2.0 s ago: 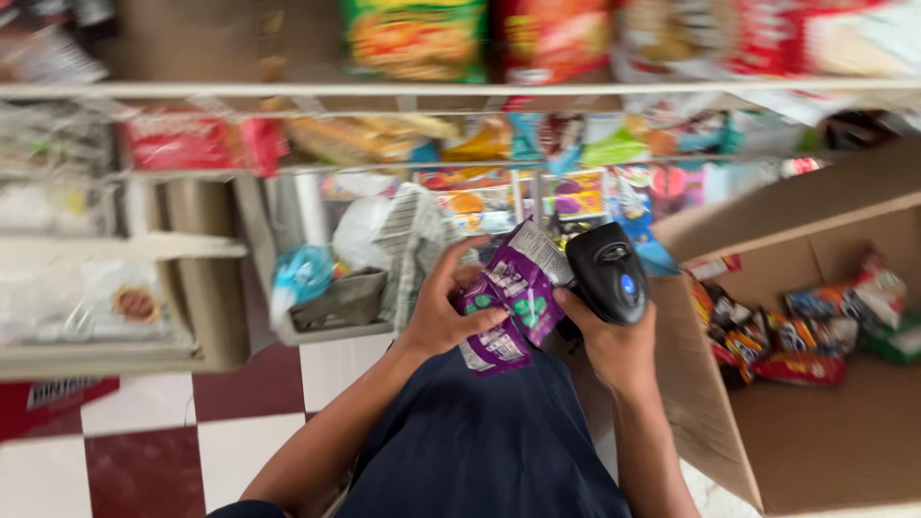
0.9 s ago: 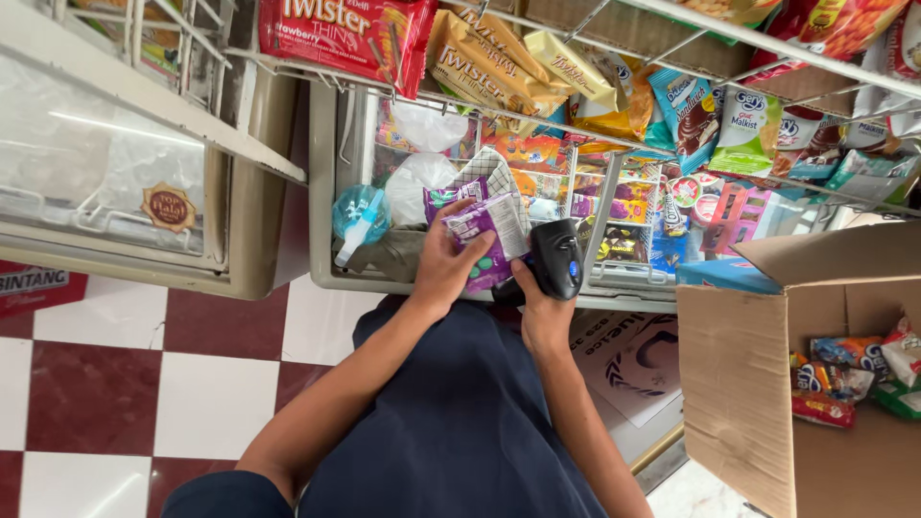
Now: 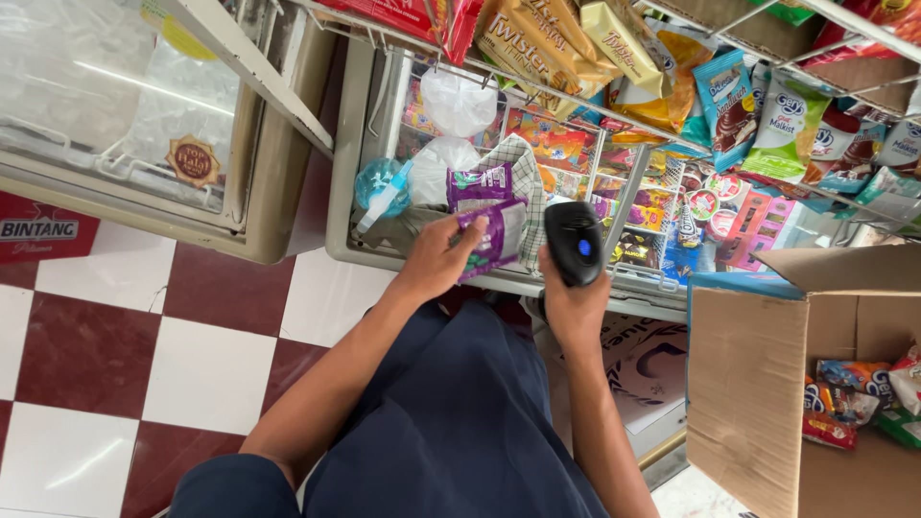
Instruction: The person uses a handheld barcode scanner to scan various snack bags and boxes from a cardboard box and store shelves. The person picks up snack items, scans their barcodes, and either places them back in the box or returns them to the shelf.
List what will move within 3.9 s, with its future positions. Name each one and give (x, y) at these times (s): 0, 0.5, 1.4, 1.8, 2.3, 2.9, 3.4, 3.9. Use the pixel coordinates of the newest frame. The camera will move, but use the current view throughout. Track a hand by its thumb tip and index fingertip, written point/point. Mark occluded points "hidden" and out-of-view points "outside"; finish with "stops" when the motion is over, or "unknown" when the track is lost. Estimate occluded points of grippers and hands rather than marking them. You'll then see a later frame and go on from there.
black handheld barcode scanner: (573, 242) (513, 275) (667, 245) (832, 307) outside outside outside outside
purple Garuda Pilus snack bag: (491, 236) (506, 212) (595, 229) (789, 230) outside outside outside outside
left hand: (484, 224)/(479, 239) (474, 206)/(501, 204) (593, 303)/(629, 276) (721, 265)/(748, 247) outside outside outside outside
right hand: (545, 249)/(553, 253) (489, 292)/(506, 262) (616, 253)/(636, 240) (768, 280)/(811, 268) outside outside outside outside

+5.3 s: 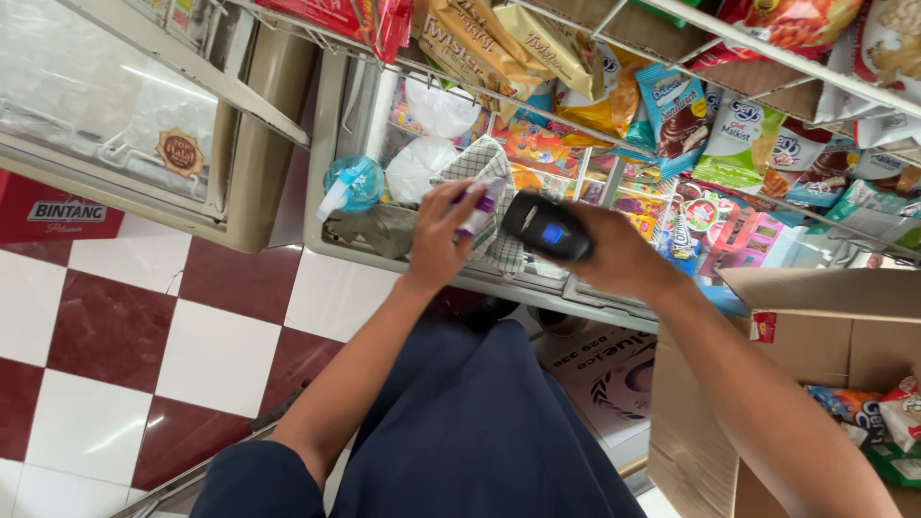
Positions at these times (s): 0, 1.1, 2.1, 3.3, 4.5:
black handheld barcode scanner: (547, 229) (547, 203) (536, 240) (535, 237) outside
purple Garuda Pilus snack bag: (478, 207) (532, 279) (464, 270) (472, 264) (823, 268)
left hand: (464, 226)/(480, 185) (528, 276)/(523, 254) (466, 260)/(459, 240) (471, 262)/(469, 245) (826, 337)/(878, 353)
right hand: (557, 264)/(538, 219) (533, 248)/(532, 218) (558, 251)/(545, 228) (554, 256)/(542, 231) (915, 348)/outside

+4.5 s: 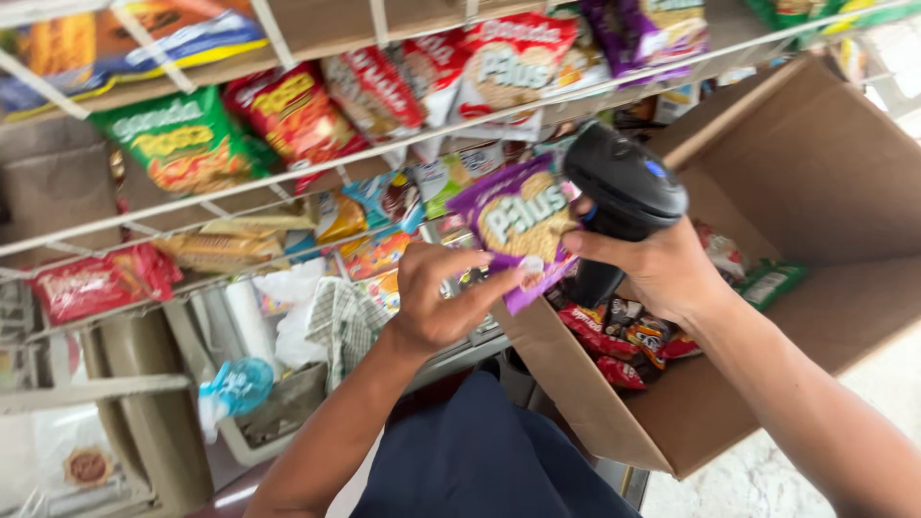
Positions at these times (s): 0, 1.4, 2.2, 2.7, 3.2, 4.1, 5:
black handheld barcode scanner: (623, 184) (762, 70) (761, 312) (756, 336) (750, 333) (870, 333) (396, 338)
purple Garuda Pilus snack bag: (521, 227) (677, 40) (673, 67) (673, 67) (673, 67) (673, 67) hidden
green Garuda Rosta snack bag: (770, 285) (770, 285) (770, 285) (770, 285) (769, 275) (777, 282) (325, 332)
orange and black Gery snack bag: (709, 275) (709, 275) (709, 275) hidden hidden hidden (376, 377)
red and white Garuda Pilus snack bag: (719, 252) (719, 252) (719, 252) (719, 252) (730, 249) (712, 244) (357, 402)
left hand: (511, 284)/(521, 278) (700, 97)/(701, 63) (707, 269)/(714, 263) (733, 317)/(776, 272) (749, 294)/(744, 275) (716, 292)/(699, 281) (318, 352)/(327, 352)
right hand: (570, 250)/(580, 195) (735, 106)/(775, 47) (810, 307)/(777, 294) (787, 339)/(772, 325) (777, 336)/(768, 320) (798, 341)/(814, 316) (374, 372)/(381, 350)

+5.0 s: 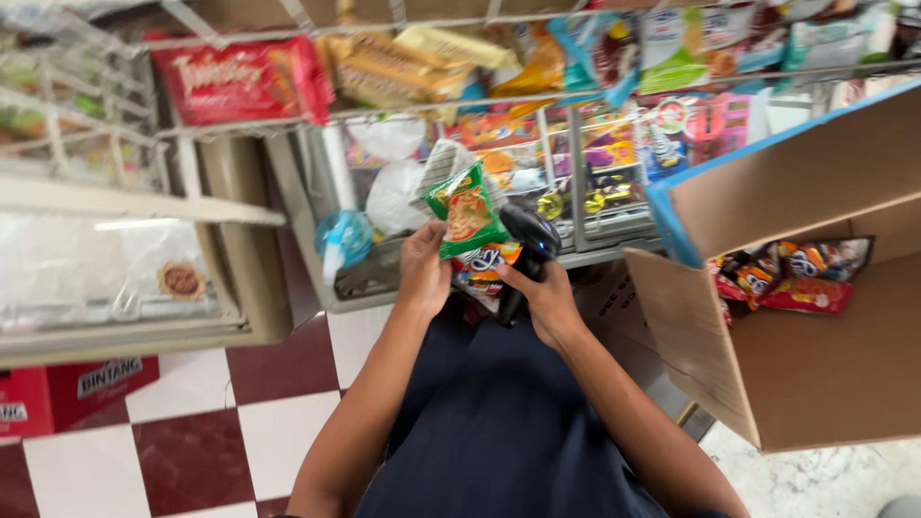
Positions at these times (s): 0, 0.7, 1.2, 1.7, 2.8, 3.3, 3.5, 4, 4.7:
black handheld barcode scanner: (530, 237) (555, 226) (523, 224) (532, 226) (502, 248) (486, 297) (483, 299) (506, 227) (398, 185)
green Garuda Rosta snack bag: (465, 210) (367, 203) stops
orange and black Gery snack bag: (485, 268) (519, 246) (481, 261) (478, 257) (431, 238) (420, 231) (416, 232) (439, 239) (238, 176)
red and white Garuda Pilus snack bag: (472, 288) (444, 236) (435, 262) stops
left hand: (443, 227)/(450, 230) (446, 255)/(428, 231) (460, 267)/(456, 248) (456, 268)/(439, 242) (445, 284)/(427, 239) (444, 271)/(414, 227) (442, 273)/(413, 229) (438, 271)/(425, 244) (236, 209)/(234, 174)
right hand: (502, 266)/(507, 245) (525, 245)/(532, 232) (485, 257)/(489, 237) (490, 251)/(500, 235) (479, 268)/(480, 257) (466, 320)/(473, 320) (463, 324)/(472, 323) (468, 265)/(477, 240) (348, 222)/(360, 185)

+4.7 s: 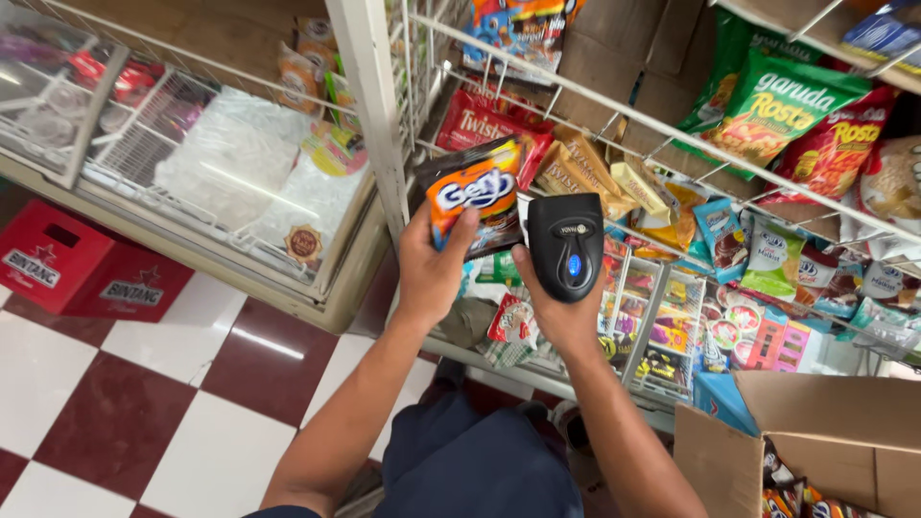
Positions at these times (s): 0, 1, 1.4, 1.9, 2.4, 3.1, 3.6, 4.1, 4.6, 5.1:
black handheld barcode scanner: (564, 246) (505, 77) (491, 89) (562, 234) (558, 329) (519, 325) (548, 320) (538, 320) (529, 311) (539, 308)
orange and black Gery snack bag: (473, 196) outside (472, 29) stops
red and white Garuda Pilus snack bag: (514, 322) (514, 322) (514, 322) (514, 322) (491, 313) (478, 319) (484, 329) (479, 328) (479, 339) (475, 329)
left hand: (470, 212)/(470, 193) (455, 71)/(449, 31) (462, 96)/(445, 44) (505, 224)/(512, 212) (510, 345)/(510, 312) (486, 331)/(477, 295) (468, 317)/(464, 322) (480, 328)/(474, 306) (480, 348)/(493, 335) (476, 330)/(463, 297)
right hand: (519, 253)/(536, 236) (466, 119)/(480, 100) (461, 123)/(486, 79) (517, 239)/(531, 226) (534, 332)/(536, 329) (492, 329)/(503, 328) (515, 329)/(530, 321) (505, 337)/(518, 320) (512, 324)/(512, 313) (507, 326)/(519, 312)

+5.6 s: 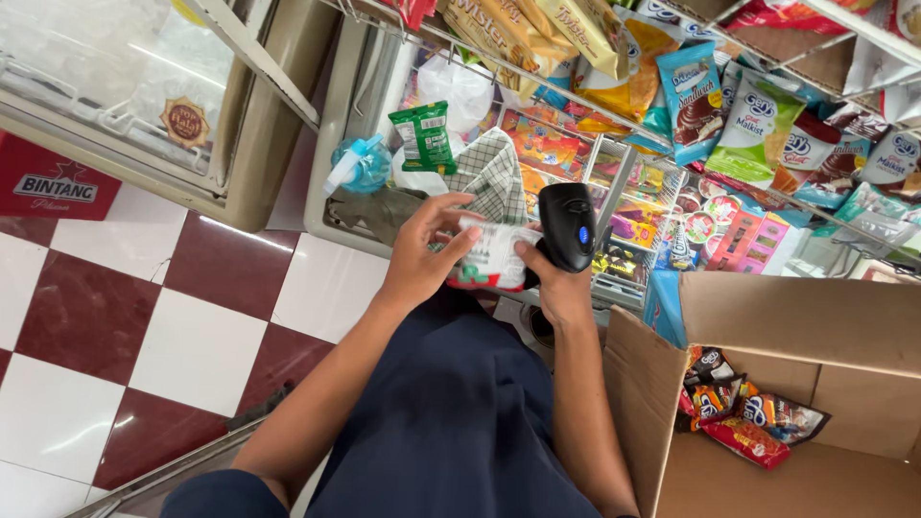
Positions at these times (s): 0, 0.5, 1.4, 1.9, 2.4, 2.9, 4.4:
black handheld barcode scanner: (566, 226) (545, 235) (543, 238) (649, 222) (739, 263) outside outside
red and white Garuda Pilus snack bag: (492, 256) (481, 206) (482, 184) (577, 198) (679, 186) outside outside
left hand: (474, 232)/(461, 201) (459, 196)/(467, 202) (468, 194)/(476, 200) (557, 273)/(558, 253) (633, 204)/(621, 161) (919, 188)/outside outside
right hand: (521, 248)/(538, 225) (515, 250)/(535, 236) (499, 256)/(508, 234) (582, 234)/(616, 188) (672, 238)/(717, 217) (890, 245)/outside outside

